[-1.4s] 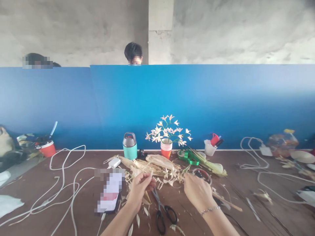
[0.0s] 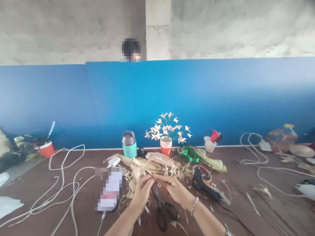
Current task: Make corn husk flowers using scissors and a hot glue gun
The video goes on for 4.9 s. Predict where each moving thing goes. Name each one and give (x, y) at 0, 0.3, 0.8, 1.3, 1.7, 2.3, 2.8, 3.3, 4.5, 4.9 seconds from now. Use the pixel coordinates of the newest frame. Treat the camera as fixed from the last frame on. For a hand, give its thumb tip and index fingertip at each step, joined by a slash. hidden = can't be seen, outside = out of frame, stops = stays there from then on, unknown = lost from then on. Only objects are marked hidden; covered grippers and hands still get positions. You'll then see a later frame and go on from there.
thin wooden stick: (171, 195) (175, 195) (172, 198) (179, 195) (176, 192) (170, 184) (168, 189) (171, 192) (174, 193) (174, 185)
small corn husk petal: (152, 177) (153, 177) (153, 175) (154, 177) (145, 172) (158, 180) (153, 176) (151, 177) (151, 176) (155, 177)
left hand: (154, 178)/(157, 184) (155, 177)/(156, 185) (155, 177)/(156, 185) (154, 176)/(155, 185) (147, 171)/(149, 177) (161, 181)/(159, 187) (154, 178)/(157, 182) (153, 179)/(153, 185) (153, 178)/(154, 184) (155, 178)/(156, 183)
right hand: (158, 182)/(151, 177) (164, 185)/(155, 172) (158, 183)/(152, 176) (167, 185)/(156, 173) (160, 182)/(164, 186) (160, 178)/(164, 187) (158, 181)/(152, 178) (165, 191)/(151, 175) (165, 189)/(153, 175) (165, 174)/(164, 172)

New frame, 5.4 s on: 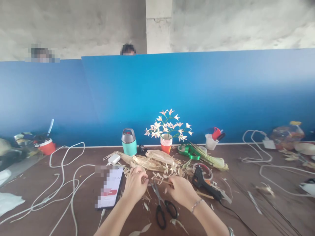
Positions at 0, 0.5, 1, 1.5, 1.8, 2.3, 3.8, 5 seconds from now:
thin wooden stick: (188, 188) (187, 188) (178, 182) (171, 181) (171, 182) (169, 182) (171, 181) hidden
small corn husk petal: hidden hidden (151, 173) (157, 175) (157, 175) (154, 171) (158, 176) (146, 171)
left hand: (145, 179)/(148, 179) (145, 184)/(148, 186) (148, 173)/(149, 177) (155, 179)/(157, 176) (155, 178)/(157, 180) (152, 173)/(154, 174) (156, 177)/(158, 184) (146, 173)/(147, 178)
right hand: (171, 184)/(170, 188) (169, 179)/(169, 181) (166, 175)/(163, 174) (162, 173)/(163, 180) (162, 174)/(163, 182) (162, 174)/(158, 176) (161, 176)/(162, 179) unknown

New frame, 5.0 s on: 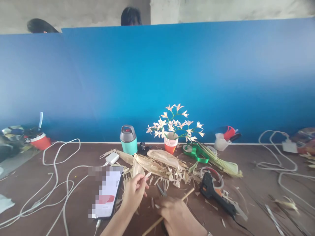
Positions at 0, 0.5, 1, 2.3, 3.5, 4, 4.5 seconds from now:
thin wooden stick: hidden (172, 220) hidden (181, 203) (172, 202) (171, 207) (178, 207)
small corn husk petal: (148, 175) (147, 173) (147, 173) (151, 184) (155, 182) (152, 183) (151, 181)
left hand: (147, 178)/(148, 182) (146, 176)/(148, 180) (146, 176)/(148, 180) (153, 183)/(156, 189) (151, 185)/(154, 186) (153, 183)/(153, 190) (152, 183)/(152, 191)

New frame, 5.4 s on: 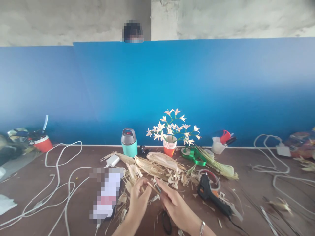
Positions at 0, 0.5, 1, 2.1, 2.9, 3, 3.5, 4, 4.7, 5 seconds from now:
thin wooden stick: (170, 203) (178, 206) (181, 202) (178, 206) (180, 199) (180, 199) (169, 203) (172, 207) (170, 202) (173, 205)
small corn husk petal: hidden hidden hidden hidden (155, 191) (157, 190) (153, 185) stops
left hand: (150, 184)/(152, 188) (151, 184)/(152, 192) (149, 186)/(151, 191) (149, 197)/(152, 201) (153, 193)/(157, 195) (154, 191)/(157, 195) (155, 187)/(157, 192) (153, 189)/(150, 199) (154, 184)/(157, 195) (154, 187)/(153, 198)
right hand: (161, 193)/(154, 177) (167, 201)/(152, 180) (168, 189)/(164, 177) (168, 203)/(156, 186) (165, 189)/(163, 195) (166, 189)/(163, 192) (159, 192)/(153, 187) (158, 193)/(151, 187) (164, 188)/(158, 177) (158, 191)/(151, 184)

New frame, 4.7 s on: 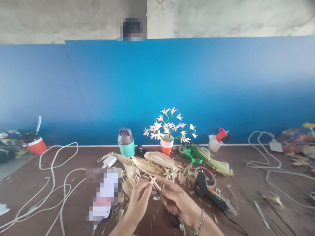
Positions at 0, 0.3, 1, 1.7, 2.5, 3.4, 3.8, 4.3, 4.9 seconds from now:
thin wooden stick: (167, 200) (170, 203) (168, 205) (170, 205) (172, 195) (171, 203) (183, 200) (172, 201) (170, 195)
left hand: (152, 183)/(155, 193) (152, 186)/(151, 197) (147, 185)/(149, 193) (145, 186)/(149, 187) (153, 186)/(154, 190) (153, 187)/(154, 198) (153, 186)/(154, 198) (152, 187)/(155, 195) (152, 182)/(154, 190)
right hand: (161, 187)/(156, 176) (156, 189)/(149, 183) (153, 209)/(154, 213) (157, 207)/(153, 210) (162, 187)/(156, 180) (156, 189)/(150, 188) (167, 190)/(157, 175) (157, 190)/(150, 182) (164, 182)/(159, 172)

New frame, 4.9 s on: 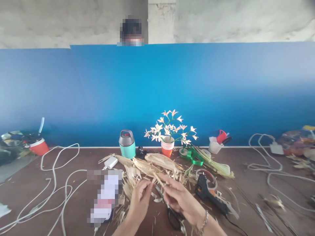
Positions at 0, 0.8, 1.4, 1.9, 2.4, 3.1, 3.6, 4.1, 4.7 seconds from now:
thin wooden stick: (170, 197) (183, 199) (189, 198) (188, 198) (189, 196) (192, 187) (199, 189) (192, 199) (213, 187)
small corn husk petal: (154, 181) (151, 181) (151, 193) hidden hidden hidden hidden hidden hidden
left hand: (153, 184)/(154, 192) (150, 183)/(152, 190) (144, 191)/(150, 194) (137, 180)/(142, 179) (139, 177)/(142, 174) (152, 187)/(156, 186) (147, 192)/(154, 193) (151, 198)/(155, 194) (137, 179)/(138, 181)
right hand: (164, 184)/(159, 174) (175, 192)/(162, 173) (177, 184)/(166, 169) (174, 182)/(169, 169) (175, 179)/(171, 176) (172, 172)/(170, 177) (178, 182)/(178, 189) (178, 211)/(174, 205) (192, 181)/(191, 189)

